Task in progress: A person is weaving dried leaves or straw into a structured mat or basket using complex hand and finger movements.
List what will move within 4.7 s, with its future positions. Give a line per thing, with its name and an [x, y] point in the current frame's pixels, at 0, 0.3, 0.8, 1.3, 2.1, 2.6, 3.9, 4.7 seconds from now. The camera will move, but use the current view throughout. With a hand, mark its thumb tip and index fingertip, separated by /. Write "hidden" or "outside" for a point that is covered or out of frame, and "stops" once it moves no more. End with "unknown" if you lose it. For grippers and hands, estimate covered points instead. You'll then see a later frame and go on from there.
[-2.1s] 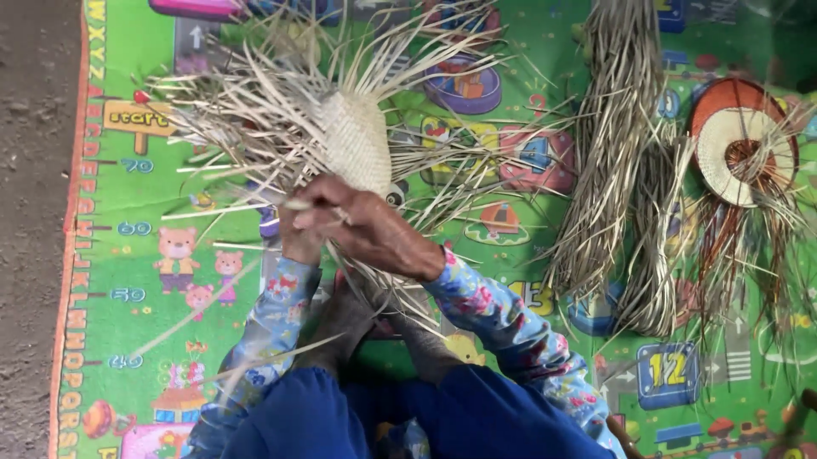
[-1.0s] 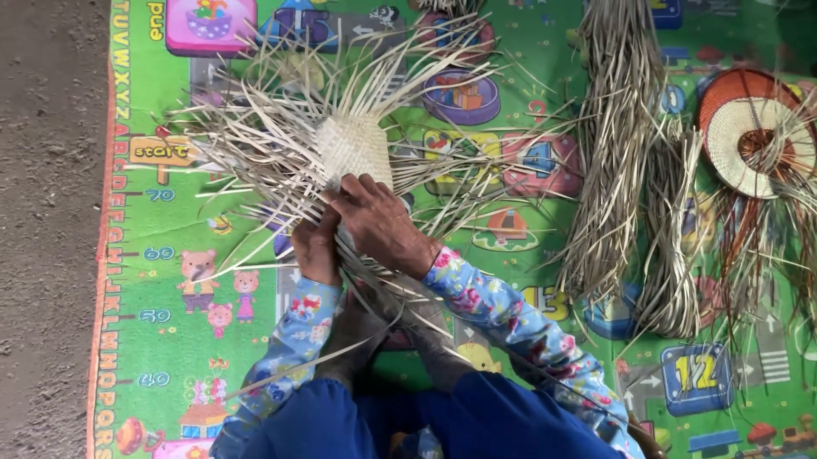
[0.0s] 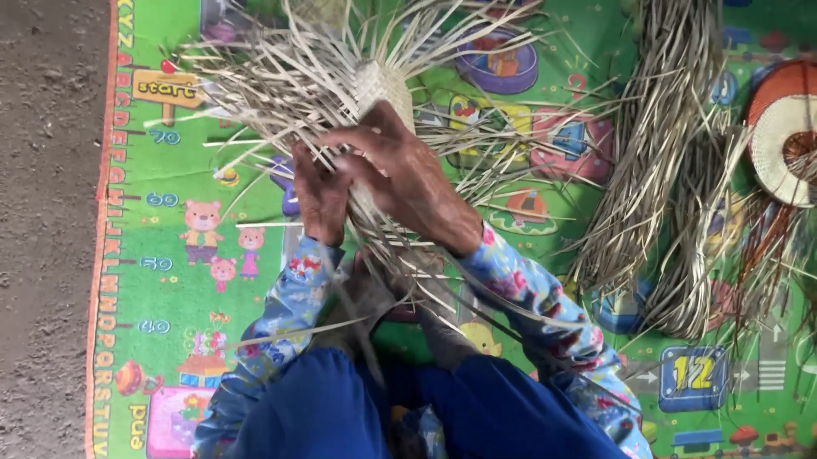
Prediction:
partly woven straw basket with loose strands: [373, 112] [376, 109] [374, 113] [368, 114] [369, 115] [360, 106] [355, 116] [358, 119]
left hand: [353, 156]/[315, 138] [341, 217]/[330, 208] [324, 174]/[309, 173] [334, 180]/[343, 190] [346, 176]/[350, 179] [339, 180]/[345, 179] [330, 178]/[346, 189] [338, 177]/[351, 188]
right hand: [338, 162]/[320, 150] [366, 147]/[360, 145] [366, 152]/[352, 143] [368, 173]/[346, 164] [347, 188]/[335, 163] [345, 191]/[333, 179] [342, 195]/[335, 190] [340, 183]/[331, 177]

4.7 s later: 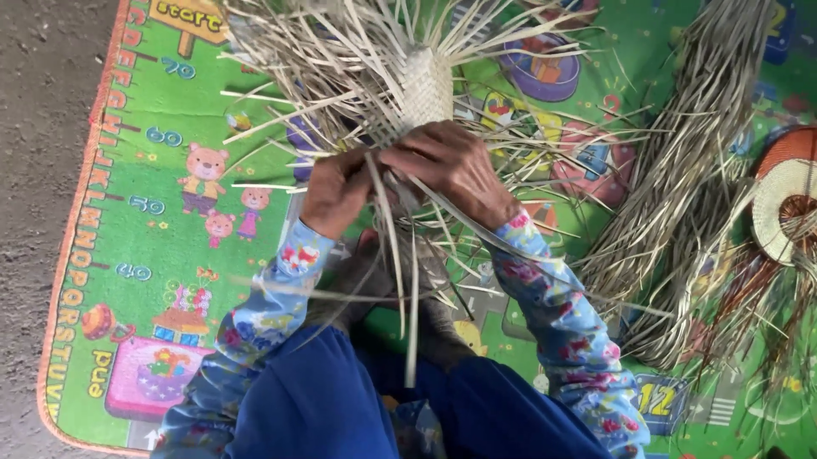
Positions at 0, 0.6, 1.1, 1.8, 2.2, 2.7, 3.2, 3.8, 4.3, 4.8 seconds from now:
partly woven straw basket with loose strands: [419, 99] [419, 107] [426, 107] [431, 94] [424, 96] [410, 103] [416, 103] [414, 107] [415, 111] [432, 110]
left hand: [380, 157]/[390, 170] [380, 156]/[390, 158] [393, 168]/[398, 169] [394, 172]/[396, 173] [390, 161]/[386, 175] [369, 152]/[364, 147] [349, 129]/[368, 132] [304, 58]/[307, 53] [356, 163]/[357, 182] [326, 114]/[344, 125]
right hand: [391, 164]/[382, 156] [402, 178]/[393, 167] [401, 170]/[400, 165] [379, 137]/[372, 129] [403, 143]/[405, 142] [394, 204]/[394, 159] [390, 190]/[392, 162] [394, 190]/[402, 183] [414, 170]/[410, 175] [458, 192]/[404, 207]

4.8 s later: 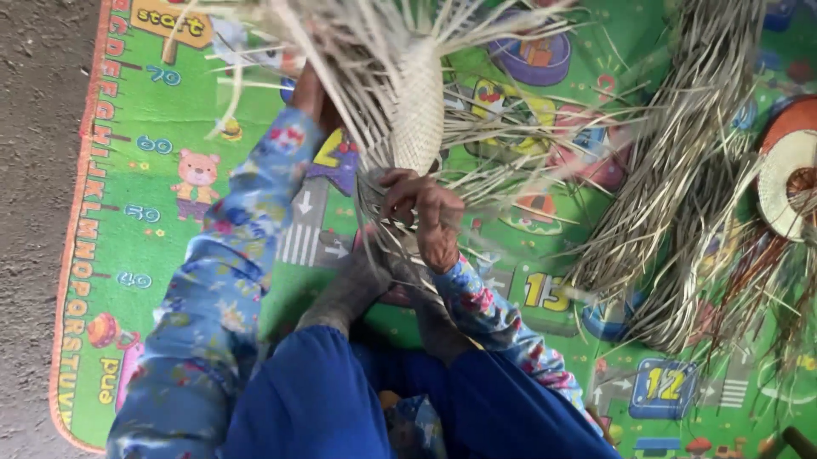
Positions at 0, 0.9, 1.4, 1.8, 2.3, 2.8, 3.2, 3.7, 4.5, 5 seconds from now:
partly woven straw basket with loose strands: [411, 105] [404, 108] [400, 82] [398, 87] [364, 80] [371, 70] [367, 72] [364, 69] [369, 87] [369, 82]
left hand: [307, 115]/[329, 125] [379, 135]/[374, 156] [363, 128]/[364, 141] [377, 130]/[370, 142] [358, 131]/[339, 123] [345, 129]/[326, 89] [351, 112]/[323, 94] [341, 180]/[331, 171] [332, 156]/[336, 153] [343, 160]/[347, 152]
right hand: [436, 186]/[385, 203] [392, 191]/[367, 210] [429, 172]/[443, 163] [453, 164]/[447, 132] [353, 128]/[328, 115] [298, 170]/[306, 165] [315, 125]/[300, 124] [354, 111]/[340, 111] [352, 203]/[330, 156] [346, 164]/[325, 138]

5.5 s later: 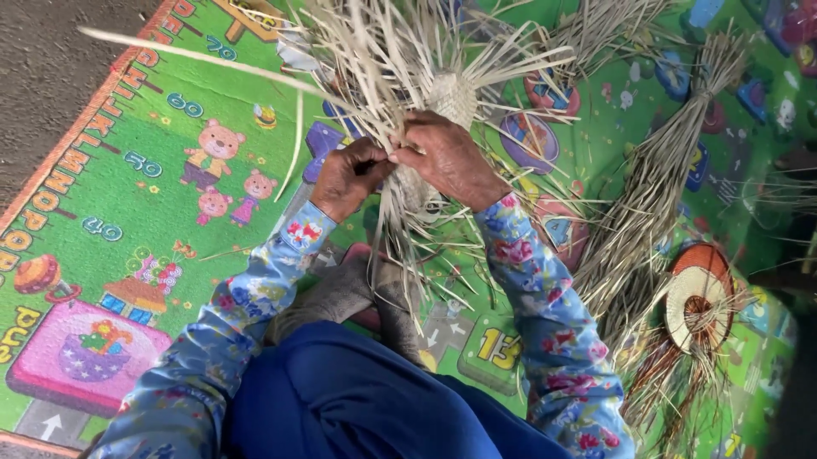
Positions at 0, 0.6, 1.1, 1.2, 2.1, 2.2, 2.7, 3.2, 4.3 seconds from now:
partly woven straw basket with loose strands: [443, 108] [440, 114] [432, 125] [438, 126] [446, 118] [444, 120] [441, 124] [450, 113] [441, 124]
left hand: [390, 167]/[392, 162] [389, 169]/[391, 159] [372, 180]/[384, 176] [380, 166]/[382, 166] [385, 166]/[391, 170] [367, 168]/[370, 178] [364, 176]/[385, 178] [395, 166]/[397, 168] [396, 152]/[390, 175]
right hand: [385, 156]/[412, 155] [387, 155]/[399, 154] [396, 185]/[401, 191] [404, 175]/[395, 181] [401, 161]/[405, 168] [399, 166]/[398, 167] [411, 162]/[411, 164] [410, 149]/[405, 139] [419, 165]/[409, 170]

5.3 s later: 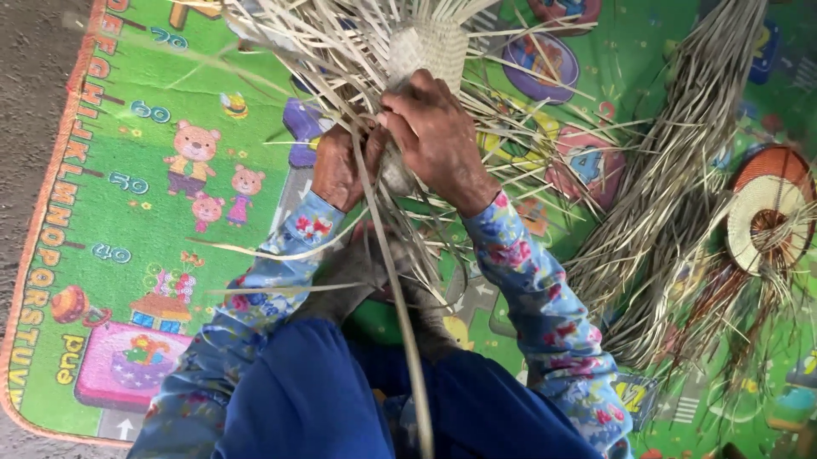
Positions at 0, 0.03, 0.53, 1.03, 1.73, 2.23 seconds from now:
partly woven straw basket with loose strands: [421, 70] [421, 67] [424, 88] [418, 98] [413, 84] [413, 78]
left hand: [381, 128]/[374, 146] [382, 125]/[377, 143] [381, 117]/[379, 126] [285, 85]/[303, 66] [403, 135]/[398, 130] [394, 124]/[365, 105]
right hand: [381, 117]/[387, 104] [383, 115]/[389, 109] [347, 209]/[349, 174] [378, 258]/[391, 246] [388, 146]/[373, 106] [391, 126]/[379, 113]

